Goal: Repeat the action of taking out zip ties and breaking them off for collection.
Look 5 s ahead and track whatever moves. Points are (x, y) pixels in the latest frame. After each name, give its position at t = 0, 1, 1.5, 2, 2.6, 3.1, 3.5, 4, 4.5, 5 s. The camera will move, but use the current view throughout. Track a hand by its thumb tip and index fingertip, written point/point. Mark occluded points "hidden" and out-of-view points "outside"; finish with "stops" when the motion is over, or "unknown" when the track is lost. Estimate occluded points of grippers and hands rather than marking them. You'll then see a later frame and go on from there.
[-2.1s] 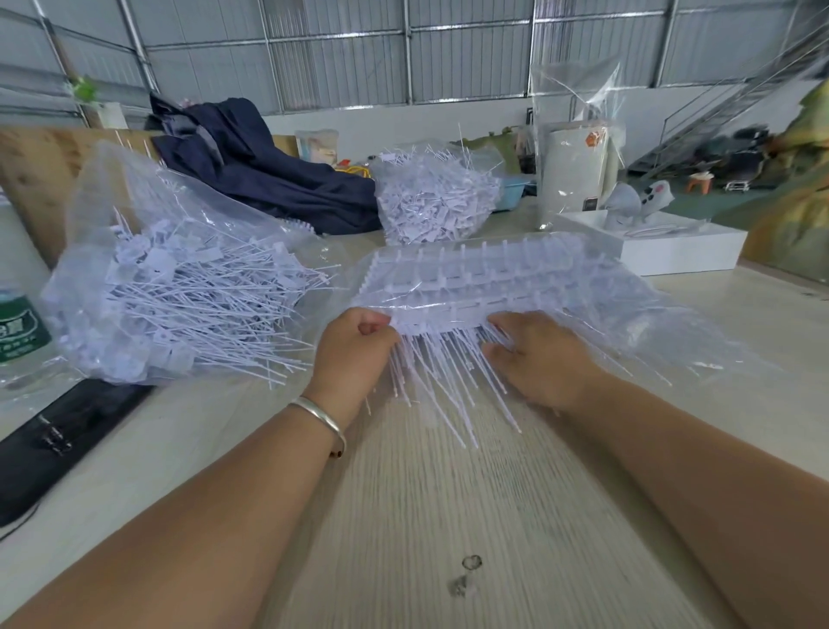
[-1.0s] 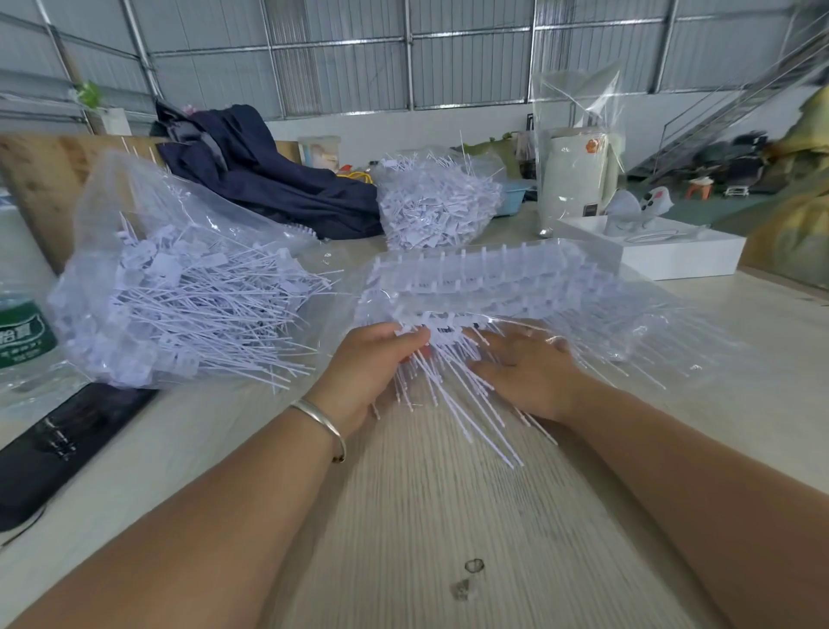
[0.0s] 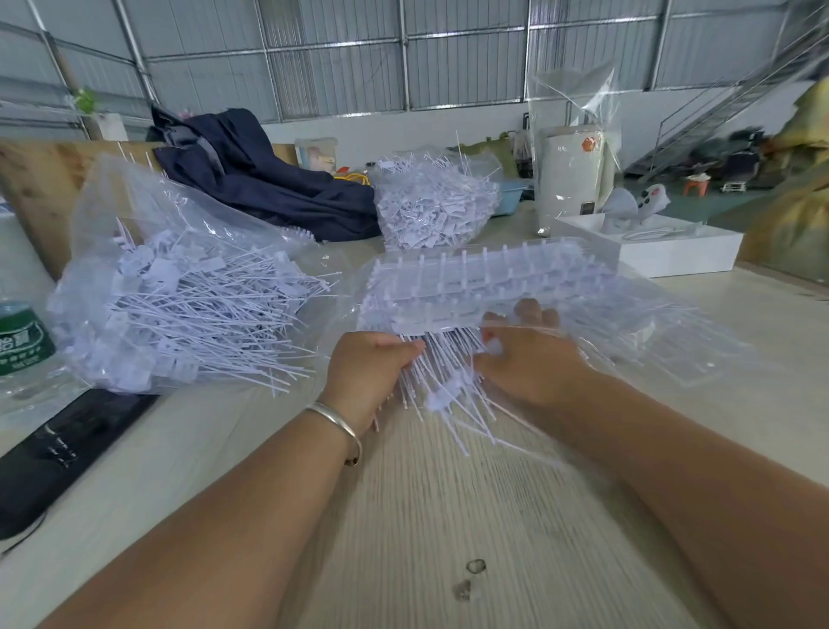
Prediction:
strip of joined white zip ties: (464, 386) (506, 349) (477, 342) (472, 364) (483, 355) (485, 353) (490, 361) (490, 364) (486, 349) (488, 347)
left hand: (423, 337)/(415, 356) (392, 318)/(377, 339) (436, 328)/(440, 334) (431, 349)/(433, 348) (448, 310)/(471, 339) (438, 321)/(437, 329) (438, 358)/(416, 362) (428, 337)/(413, 362) (429, 309)/(409, 342) (433, 325)/(415, 340)
right hand: (475, 358)/(488, 356) (479, 302)/(597, 326) (457, 306)/(481, 263) (451, 333)/(482, 355) (444, 311)/(443, 333) (450, 321)/(476, 330) (469, 342)/(470, 337) (483, 355)/(486, 353) (466, 323)/(483, 337) (469, 329)/(474, 339)

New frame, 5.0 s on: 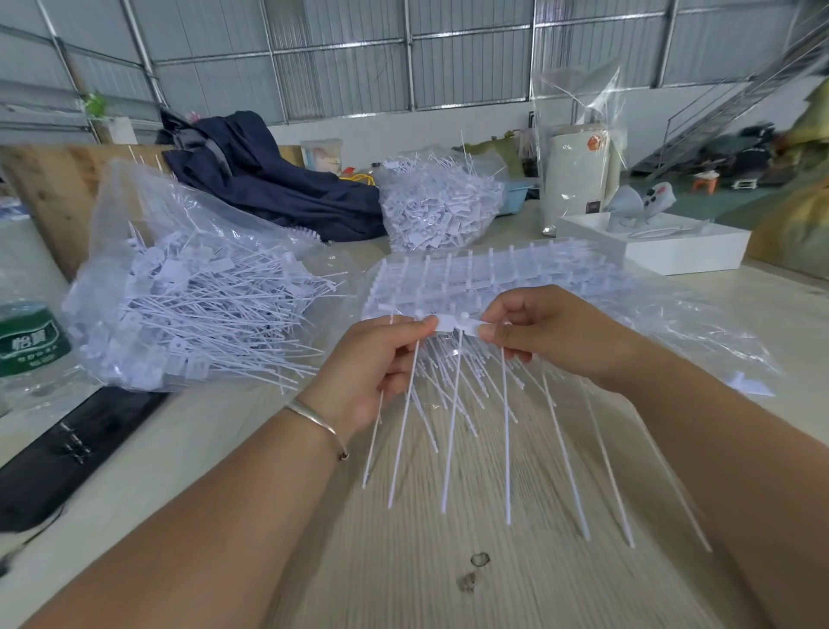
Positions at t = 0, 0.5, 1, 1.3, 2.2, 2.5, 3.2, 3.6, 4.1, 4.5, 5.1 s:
strip of joined white zip ties: (492, 345) (482, 341) (499, 328) (485, 330) (488, 343) (489, 341) (491, 342) (497, 345) (525, 364) (506, 309) (490, 285)
bunch of loose white zip ties: hidden hidden (395, 355) (389, 354) (378, 347) (386, 345) (392, 357) (382, 353) (419, 331) (389, 341) (400, 364)
left hand: (438, 324)/(420, 338) (463, 311)/(465, 323) (426, 309)/(416, 324) (442, 321)/(432, 326) (436, 319)/(409, 328) (444, 319)/(416, 329) (442, 318)/(439, 330) (443, 338)/(416, 342) (427, 351)/(414, 365) (435, 326)/(421, 342) (427, 283)/(458, 333)
right hand: (473, 328)/(479, 337) (462, 299)/(476, 350) (473, 287)/(505, 314) (485, 308)/(496, 320) (468, 317)/(503, 341) (465, 314)/(480, 337) (468, 312)/(468, 311) (483, 319)/(481, 318) (499, 340)/(508, 346) (495, 264)/(524, 294) (485, 238)/(508, 262)

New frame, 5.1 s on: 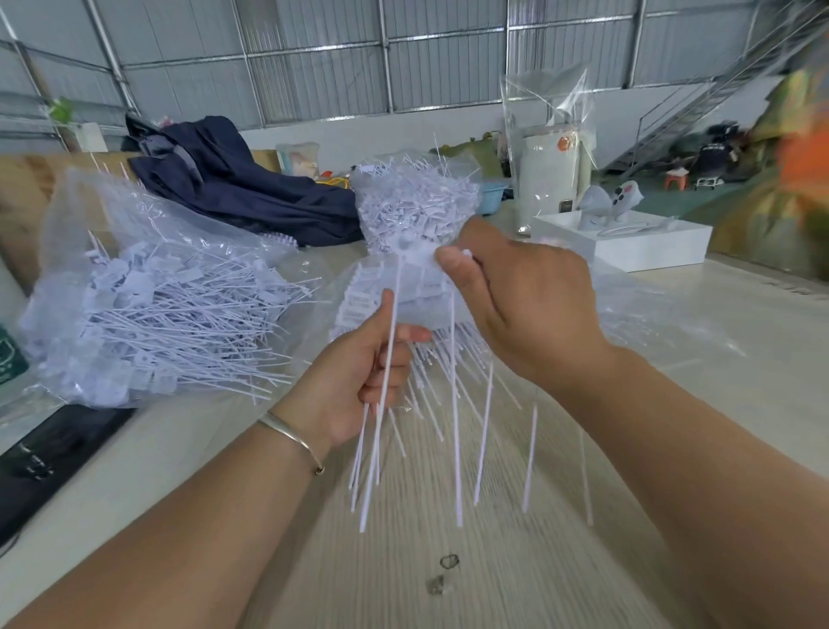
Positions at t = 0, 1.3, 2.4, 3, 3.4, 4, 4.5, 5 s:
strip of joined white zip ties: (452, 288) (453, 345) (462, 335) (459, 350) (451, 344) (457, 343) (456, 330) (446, 331)
bunch of loose white zip ties: (370, 370) (387, 357) (338, 356) (367, 356) (357, 351) (388, 364) (363, 360) (372, 353)
left hand: (395, 287)/(427, 336) (442, 332)/(438, 343) (373, 317)/(364, 323) (433, 351)/(430, 344) (411, 337)/(381, 339) (431, 316)/(429, 334) (411, 340)/(395, 351) (402, 330)/(394, 338)
right hand: (442, 243)/(470, 265) (435, 325)/(441, 343) (454, 293)/(481, 310) (450, 305)/(453, 306) (446, 314)/(463, 325) (429, 304)/(448, 353) (448, 291)/(478, 309) (449, 316)/(451, 318)

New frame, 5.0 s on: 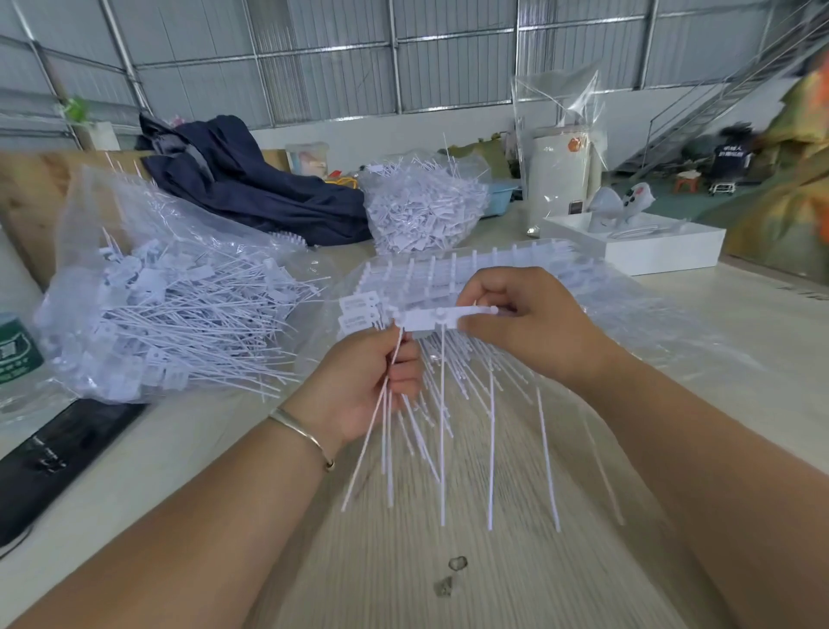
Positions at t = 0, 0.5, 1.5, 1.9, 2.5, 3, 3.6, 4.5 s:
strip of joined white zip ties: (456, 332) (471, 347) (467, 347) (462, 342) (466, 348) (501, 369) (523, 334) (444, 335)
bunch of loose white zip ties: (381, 353) (381, 346) (394, 351) (387, 350) (389, 348) (428, 354) (350, 337) (367, 338)
left hand: (412, 330)/(403, 338) (443, 330)/(414, 336) (443, 338)/(441, 350) (437, 338)/(429, 344) (440, 347)/(418, 347) (467, 373)/(450, 374) (382, 334)/(374, 349) (417, 320)/(412, 335)
right hand: (459, 316)/(461, 319) (473, 309)/(488, 327) (451, 325)/(467, 333) (449, 314)/(480, 319) (466, 327)/(455, 324) (490, 337)/(485, 350) (506, 287)/(495, 303) (448, 319)/(457, 320)

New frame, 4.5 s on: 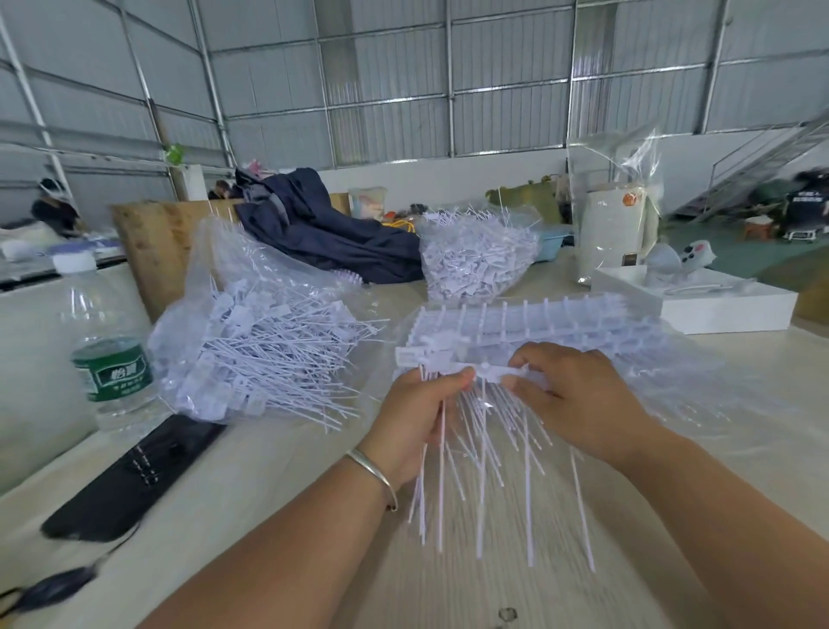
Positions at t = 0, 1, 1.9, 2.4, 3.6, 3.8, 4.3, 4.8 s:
strip of joined white zip ties: (497, 386) (513, 385) (509, 392) (511, 387) (516, 389) (510, 389) (514, 398) (509, 405)
bunch of loose white zip ties: (426, 384) (434, 383) (443, 390) (434, 383) (406, 397) (429, 399) (430, 399) (462, 404)
left hand: (472, 371)/(468, 384) (481, 376)/(451, 386) (493, 386)/(466, 397) (486, 377)/(469, 389) (438, 356)/(428, 382) (467, 350)/(479, 388) (481, 379)/(466, 393) (496, 397)/(483, 397)
right hand: (502, 372)/(511, 373) (515, 363)/(521, 375) (505, 384)/(506, 388) (512, 377)/(523, 377) (510, 359)/(537, 385) (508, 364)/(538, 390) (523, 375)/(515, 378) (501, 389)/(514, 398)

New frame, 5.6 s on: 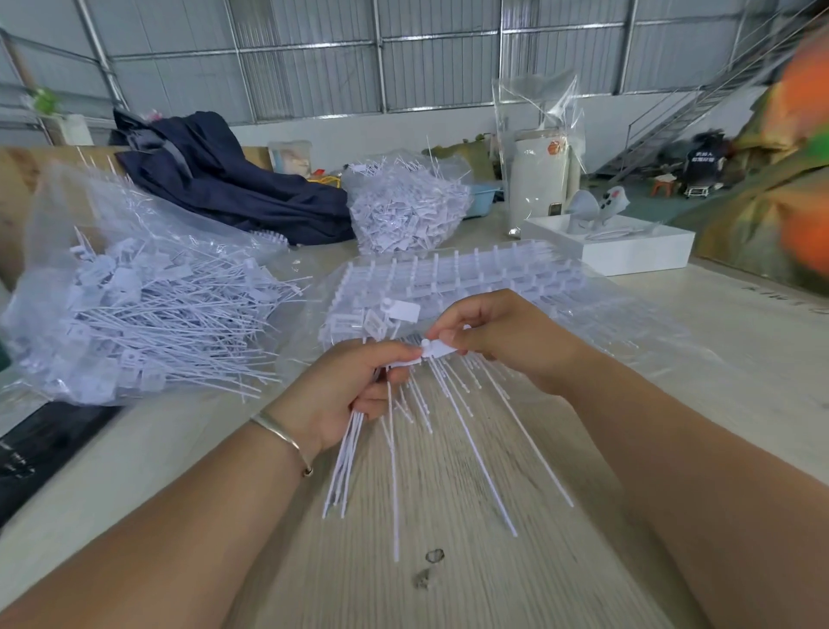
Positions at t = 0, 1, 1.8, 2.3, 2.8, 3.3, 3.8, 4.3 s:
strip of joined white zip ties: (437, 361) (433, 359) (430, 321) (431, 321) (440, 319) (439, 322) (440, 307) (426, 308)
bunch of loose white zip ties: (373, 358) (369, 356) (387, 355) (376, 356) (383, 355) (381, 341) (388, 349) (393, 352)
left hand: (424, 354)/(413, 363) (430, 333)/(416, 353) (423, 303)/(431, 318) (427, 321)/(424, 328) (428, 323)/(423, 347) (436, 360)/(425, 360) (405, 320)/(409, 343) (420, 319)/(433, 332)
right hand: (442, 333)/(431, 337) (424, 326)/(436, 333) (419, 303)/(411, 318) (437, 299)/(430, 314) (435, 310)/(439, 322) (434, 324)/(464, 339) (433, 302)/(439, 308) (425, 307)/(439, 304)

